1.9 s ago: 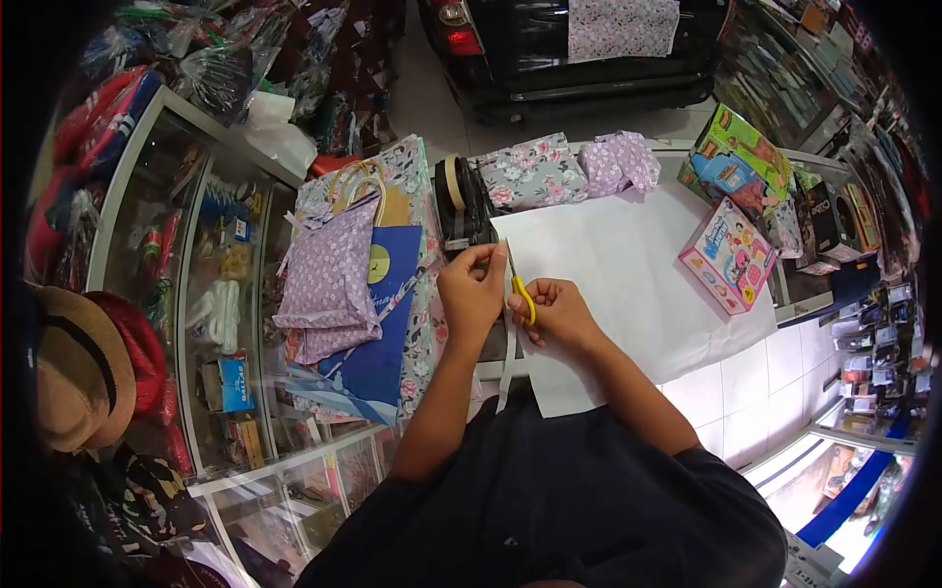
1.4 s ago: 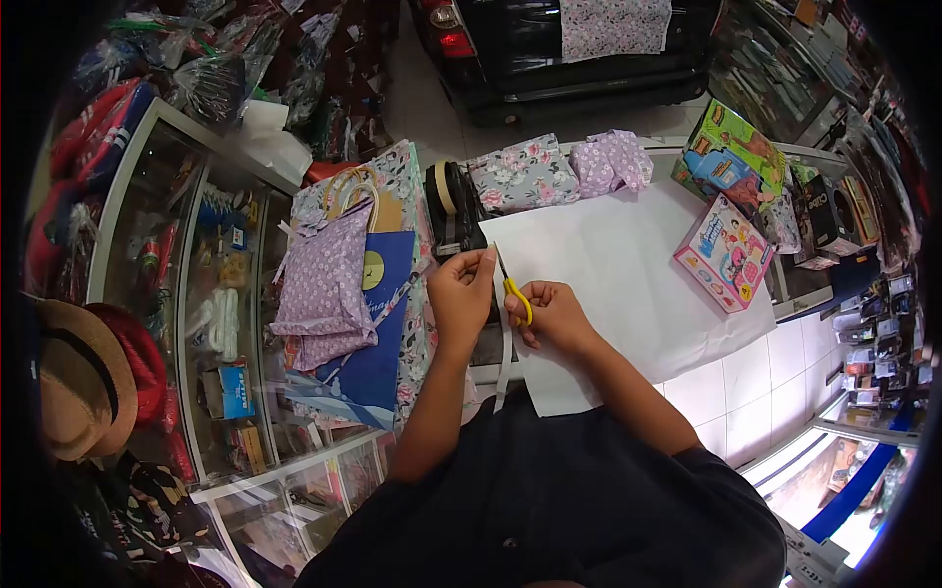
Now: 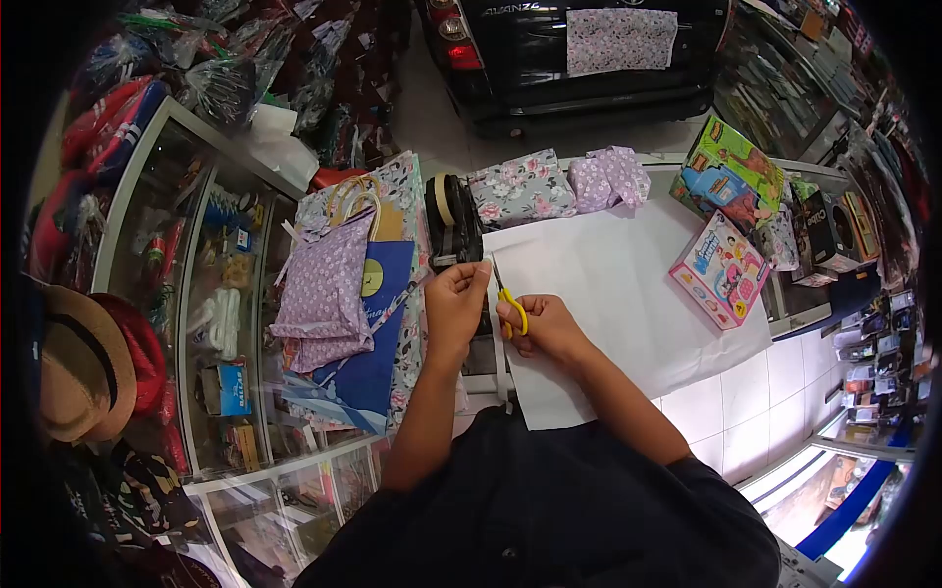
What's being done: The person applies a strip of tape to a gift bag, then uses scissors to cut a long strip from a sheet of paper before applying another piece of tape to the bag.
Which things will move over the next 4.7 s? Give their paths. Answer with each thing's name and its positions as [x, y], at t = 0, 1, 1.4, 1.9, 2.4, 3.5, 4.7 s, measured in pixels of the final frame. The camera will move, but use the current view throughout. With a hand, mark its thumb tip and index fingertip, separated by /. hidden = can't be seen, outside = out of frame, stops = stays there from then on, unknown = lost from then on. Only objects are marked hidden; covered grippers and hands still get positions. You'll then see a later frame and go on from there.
yellow-handled scissors: [506, 295] [506, 288] [507, 290] [509, 289] [507, 292] [507, 290] [520, 280]
narrow strip of floral wrapping paper: [499, 350] [501, 343] [503, 345] [507, 343] [504, 344] [502, 336] [422, 421]
large white sheet of wrapping paper: [626, 306] [626, 303] [627, 301] [629, 302] [628, 302] [622, 297] [606, 300]
left hand: [486, 265]/[487, 269] [488, 266]/[492, 274] [490, 260]/[482, 258] [488, 255]/[484, 261] [488, 256]/[485, 264] [489, 260]/[488, 266] [369, 390]/[389, 390]
right hand: [497, 302]/[508, 331] [495, 297]/[508, 313] [498, 299]/[509, 314] [498, 301]/[509, 314] [499, 308]/[507, 315] [494, 301]/[509, 316] [539, 296]/[534, 290]

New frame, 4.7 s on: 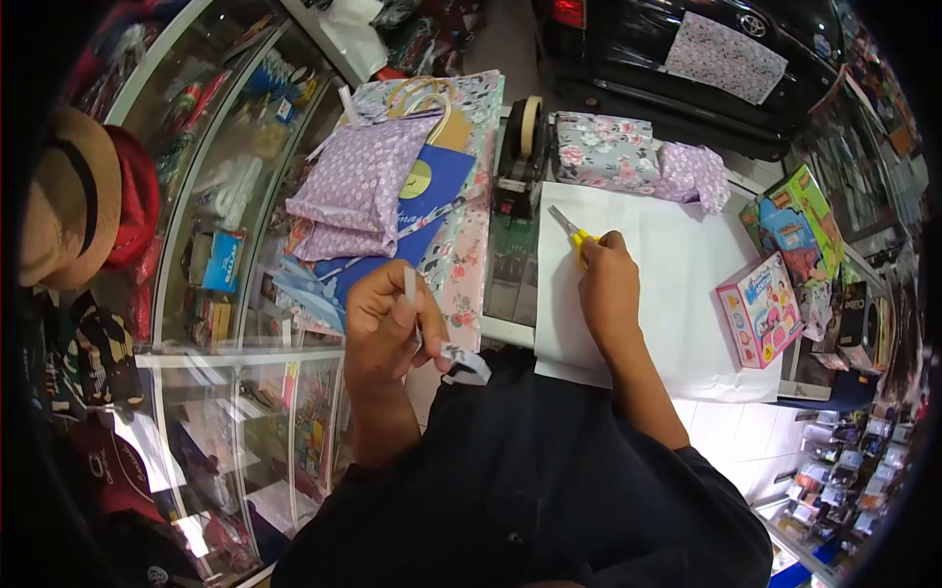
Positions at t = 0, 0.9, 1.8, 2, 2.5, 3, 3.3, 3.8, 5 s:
narrow strip of floral wrapping paper: [449, 353] [465, 337] [389, 291] [387, 294] [381, 290] [381, 263] [370, 274] [391, 263] [398, 261]
left hand: [399, 296]/[419, 304] [394, 333]/[399, 302] [331, 301]/[343, 290] [328, 301]/[342, 291] [330, 303]/[336, 293] [358, 318]/[360, 290] [373, 323]/[372, 280] [388, 316]/[376, 270] [368, 258]/[368, 243]
right hand: [592, 261]/[589, 252] [489, 337]/[493, 334] [439, 268]/[416, 265] [430, 273]/[416, 271] [415, 275]/[400, 272] [411, 264]/[405, 260] [424, 255]/[403, 259] [415, 255]/[406, 253] [416, 302]/[396, 265]

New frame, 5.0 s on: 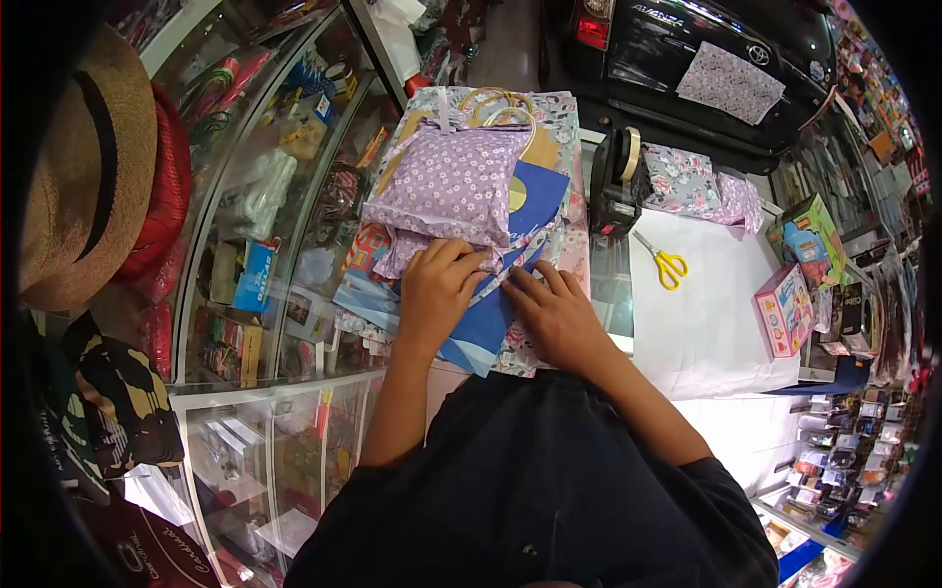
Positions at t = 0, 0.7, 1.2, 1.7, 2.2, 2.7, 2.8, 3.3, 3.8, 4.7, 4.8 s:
yellow-handled scissors: [662, 260] [662, 260] [662, 260] [662, 259] [679, 279] [711, 368] [712, 380] [692, 417] [643, 450] [632, 438] [632, 438]
narrow strip of floral wrapping paper: [496, 278] [495, 256] [499, 256] [456, 282] stops
large white sheet of wrapping paper: [706, 304] [706, 304] [706, 304] [706, 304] [706, 304] [706, 304] [706, 304] [712, 318] [710, 326] [713, 333] [714, 334]
left hand: [484, 275]/[486, 258] [482, 271]/[480, 266] [490, 278]/[488, 267] [566, 366]/[582, 348] [602, 401]/[612, 377] [638, 400]/[632, 392] [622, 393]/[611, 377] [634, 395]/[628, 387] [631, 406]/[623, 390] [636, 410]/[630, 392] [637, 411]/[632, 393]
right hand: [531, 319]/[512, 283] [517, 327]/[513, 263] [551, 299]/[562, 255] [670, 278]/[672, 266] [681, 297]/[681, 294] [692, 384]/[685, 374] [697, 395]/[688, 386] [677, 439]/[676, 432] [638, 466]/[635, 466] [624, 452]/[621, 458] [624, 451]/[620, 457]

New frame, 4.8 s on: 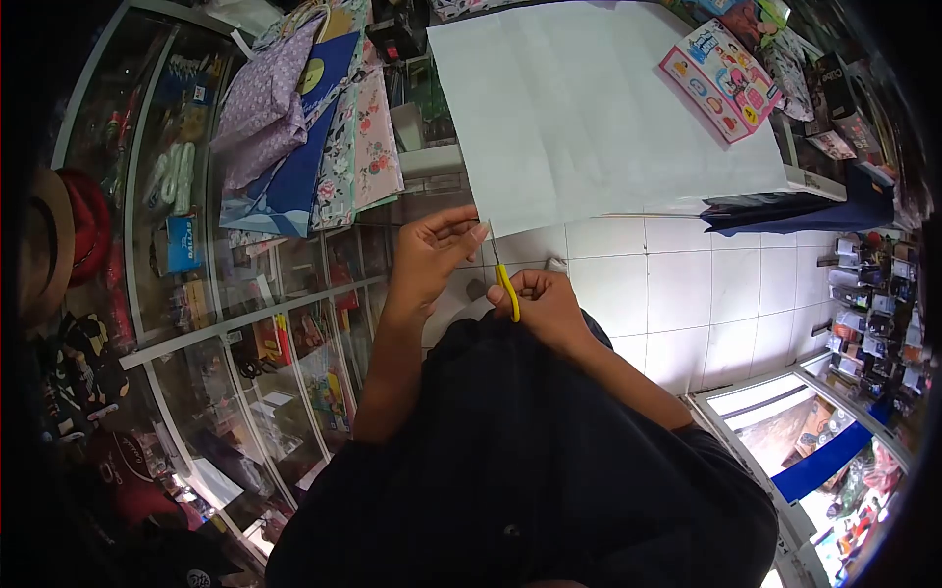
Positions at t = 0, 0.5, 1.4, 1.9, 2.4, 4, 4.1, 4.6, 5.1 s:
yellow-handled scissors: [503, 273] [503, 274] [501, 273] [499, 272] [496, 267] [495, 247] stops
left hand: [485, 232]/[482, 212] [485, 230]/[482, 212] [484, 230]/[480, 211] [475, 213]/[479, 210] [476, 202]/[477, 209] unknown
right hand: [487, 291]/[498, 303] [488, 290]/[500, 304] [487, 292]/[498, 305] [484, 289]/[498, 303] [479, 284]/[494, 301] [484, 262]/[494, 281] [483, 263]/[493, 283] [483, 270]/[493, 282] [482, 257]/[492, 283]

